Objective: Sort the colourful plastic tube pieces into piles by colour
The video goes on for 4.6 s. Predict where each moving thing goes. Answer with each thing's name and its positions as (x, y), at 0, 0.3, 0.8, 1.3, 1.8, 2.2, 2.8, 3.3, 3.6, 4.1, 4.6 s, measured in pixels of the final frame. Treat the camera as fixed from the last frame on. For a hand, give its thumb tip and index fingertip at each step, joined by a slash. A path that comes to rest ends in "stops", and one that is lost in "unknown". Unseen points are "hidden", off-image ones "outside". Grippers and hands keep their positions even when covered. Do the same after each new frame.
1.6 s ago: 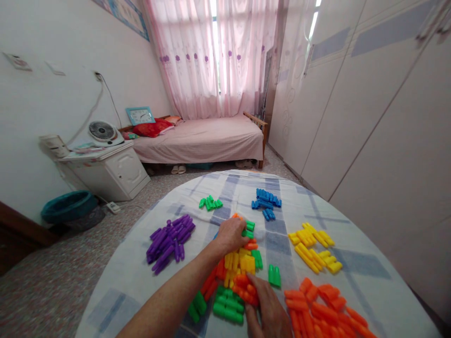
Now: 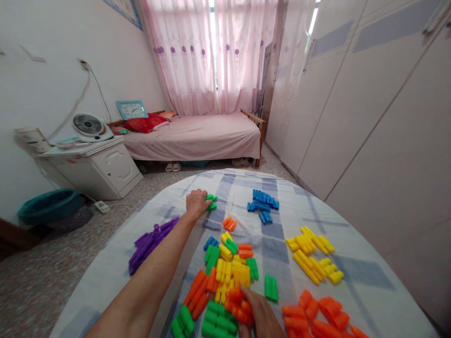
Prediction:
short green tube piece: (271, 287) (271, 287) (270, 284) (205, 207) (198, 216) stops
short orange tube piece: hidden (237, 302) (237, 301) (237, 304) (237, 304) (268, 315) (289, 316) (288, 321) (288, 321) hidden hidden
short orange tube piece: (242, 315) (242, 315) (242, 315) (242, 315) (242, 315) (242, 315) (242, 315) (234, 319) outside outside outside
short orange tube piece: (245, 251) (245, 251) (245, 251) (245, 251) (245, 251) (245, 251) (245, 251) (245, 251) (245, 251) (245, 250) (283, 272)
left hand: (211, 198)/(208, 196) (250, 245)/(254, 234) (268, 297)/(273, 276) (209, 210)/(210, 209) (204, 255)/(207, 244) (191, 271)/(198, 261) (194, 270)/(206, 264) (189, 266)/(204, 265) stops

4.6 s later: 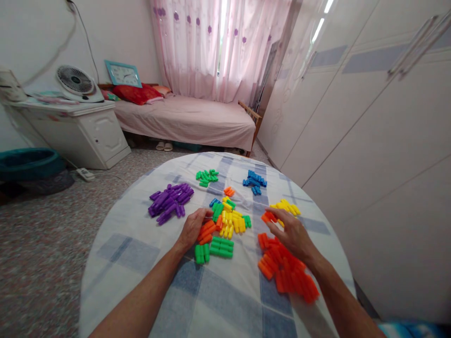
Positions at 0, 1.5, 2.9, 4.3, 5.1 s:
short orange tube piece: (229, 192) (255, 212) hidden hidden hidden
yellow tube piece: (239, 224) (239, 224) (239, 224) (239, 224) (297, 210)
left hand: (205, 209)/(212, 215) (206, 209)/(213, 216) (213, 235)/(213, 227) (210, 225)/(211, 221) (211, 226)/(211, 221)
right hand: (267, 221)/(262, 211) (254, 216)/(247, 210) (239, 241)/(233, 230) (259, 213)/(255, 206) (296, 209)/(299, 203)

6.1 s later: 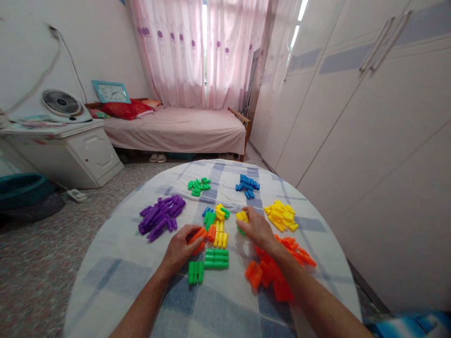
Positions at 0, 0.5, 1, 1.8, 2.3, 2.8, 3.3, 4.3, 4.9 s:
yellow tube piece: (242, 218) (287, 208) hidden hidden hidden hidden hidden hidden hidden
yellow tube piece: (220, 215) (220, 215) (221, 214) (299, 216) (281, 207) hidden hidden hidden hidden
yellow tube piece: (219, 207) (219, 207) (219, 207) (219, 207) (219, 207) (220, 208) (286, 208) hidden hidden
right hand: (241, 219)/(245, 210) (286, 205)/(290, 199) (222, 217)/(220, 209) (304, 213)/(298, 211) (280, 206)/(276, 202) (220, 211)/(223, 208) (284, 208)/(284, 205) (214, 281)/(205, 274) (214, 280)/(206, 275)

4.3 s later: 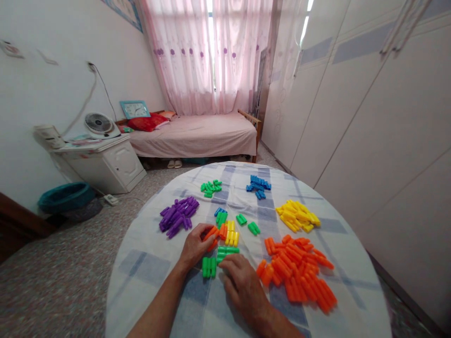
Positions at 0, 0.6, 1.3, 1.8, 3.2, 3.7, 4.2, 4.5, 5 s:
yellow tube piece: (232, 238) (232, 238) (232, 238) (232, 238) (236, 238) (302, 212) hidden hidden hidden
yellow tube piece: (231, 226) (231, 226) (231, 226) (231, 226) (231, 226) (231, 226) (231, 226) (226, 229) (285, 220)
long orange tube piece: (211, 236) (213, 241) (234, 245) (256, 257) stops
left hand: (215, 236)/(217, 229) (214, 235)/(216, 231) (239, 235)/(236, 228) (226, 229)/(228, 226) (217, 237)/(218, 237) (215, 234)/(217, 229) stops
right hand: (226, 277)/(217, 269) (226, 276)/(218, 270) (216, 291)/(213, 292) (268, 252)/(260, 246) (240, 235)/(238, 234) (301, 207)/(300, 206) (243, 228)/(240, 219) (224, 236)/(224, 225) (282, 225)/(281, 214)

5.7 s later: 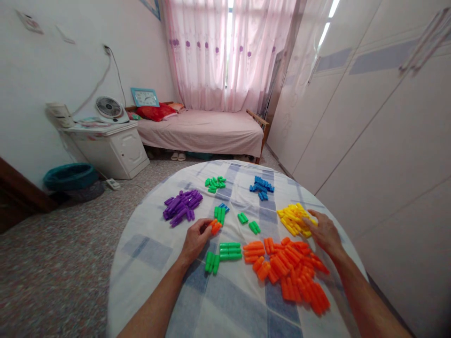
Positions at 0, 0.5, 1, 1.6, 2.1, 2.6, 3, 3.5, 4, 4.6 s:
short orange tube piece: (216, 227) (216, 228) (242, 254) (244, 284) stops
green tube piece: (219, 215) (219, 215) (219, 215) (219, 213) (214, 202) (222, 190) stops
blue tube piece: (223, 207) (223, 207) (223, 207) (223, 207) (223, 207) (223, 207) (225, 208) (226, 213) (255, 195) (255, 195)
short green tube piece: (242, 218) (242, 218) (242, 218) (242, 218) (242, 218) (242, 218) (242, 218) (242, 218) (244, 215) (216, 185)
left hand: (215, 226)/(216, 223) (216, 227)/(216, 223) (238, 254)/(244, 249) (223, 218)/(219, 207) (216, 207)/(213, 193) (224, 201)/(224, 195) (224, 213)/(226, 206) (224, 218)/(229, 208) (242, 219)/(246, 213) (222, 220)/(225, 218)
right hand: (306, 218)/(308, 213) (341, 248)/(339, 244) (336, 250)/(332, 246) stops

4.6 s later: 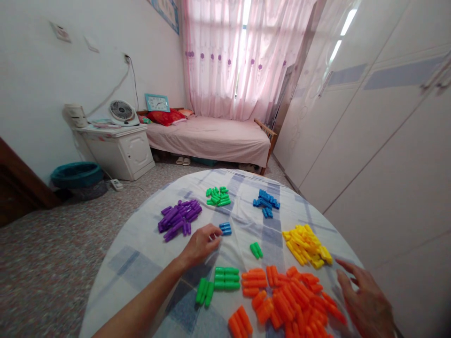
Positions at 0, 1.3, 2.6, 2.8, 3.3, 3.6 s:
long green tube piece: (227, 279) (227, 279) (227, 279) (228, 280) (229, 278) (226, 247)
left hand: (220, 238)/(222, 236) (220, 261)/(223, 259) (218, 272)/(224, 262) (223, 285)/(231, 273) (229, 290)/(235, 271) (229, 255)/(231, 241)
right hand: (334, 270)/(331, 261) (283, 212)/(284, 206) (326, 252)/(327, 247) stops

